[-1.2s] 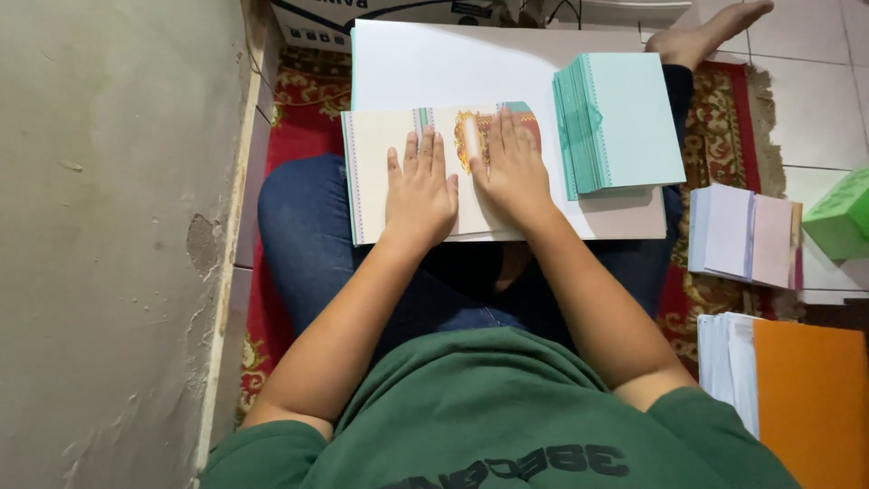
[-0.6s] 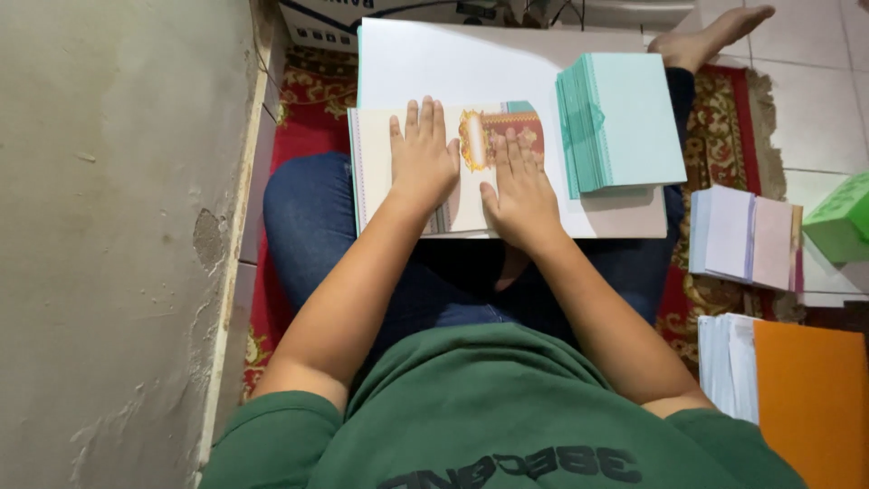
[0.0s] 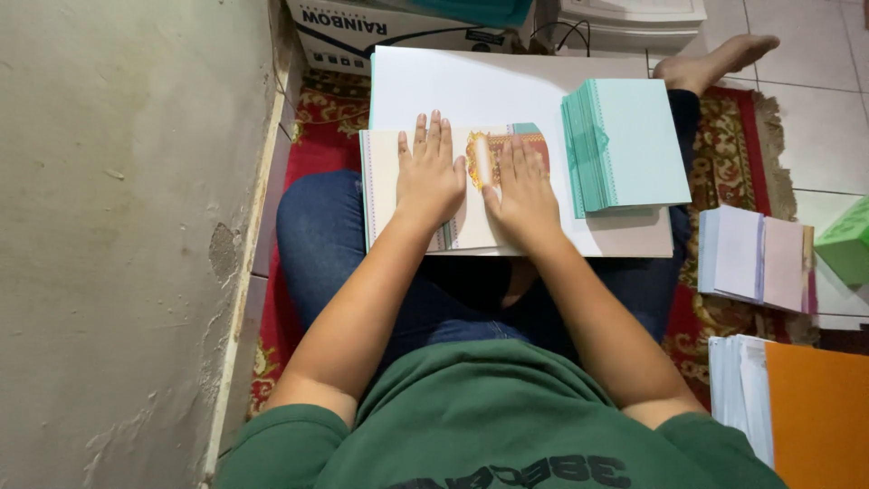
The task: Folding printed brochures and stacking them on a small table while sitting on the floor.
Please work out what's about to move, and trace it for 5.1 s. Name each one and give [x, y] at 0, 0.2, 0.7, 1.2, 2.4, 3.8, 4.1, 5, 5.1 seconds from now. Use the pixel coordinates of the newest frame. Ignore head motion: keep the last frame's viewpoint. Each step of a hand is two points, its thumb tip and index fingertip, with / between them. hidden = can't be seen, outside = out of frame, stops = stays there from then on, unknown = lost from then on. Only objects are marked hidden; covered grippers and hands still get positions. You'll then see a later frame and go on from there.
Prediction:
teal and cream brochure with gold ornament: [639, 143] [639, 143] [647, 134] [643, 97] [464, 173] stops
left hand: [461, 159]/[445, 126] [454, 158]/[448, 127] [450, 179]/[459, 150] [460, 174]/[460, 143] [443, 209]/[457, 182] [453, 238]/[460, 186] [462, 234]/[460, 188] stops
right hand: [485, 187]/[506, 149] [498, 221]/[513, 178] [602, 163]/[635, 148] [729, 138]/[717, 143] [538, 182]/[535, 180] [539, 176]/[537, 148] [539, 179]/[536, 147] [521, 182]/[538, 148] [504, 197]/[540, 142]

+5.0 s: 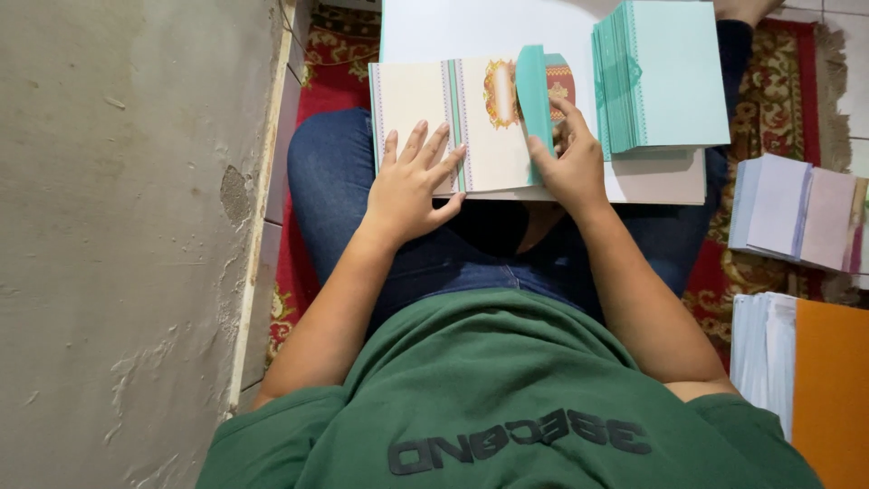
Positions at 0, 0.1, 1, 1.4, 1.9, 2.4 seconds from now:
left hand: [461, 196]/[464, 147] [461, 196]/[463, 148] [461, 197]/[464, 151] [470, 195]/[463, 152] [478, 141]/[467, 99] [476, 142]/[459, 96]
right hand: [530, 140]/[550, 102] [511, 156]/[552, 95] [527, 163]/[531, 116] [496, 164]/[520, 119] [494, 166]/[517, 118] [500, 152]/[527, 103]

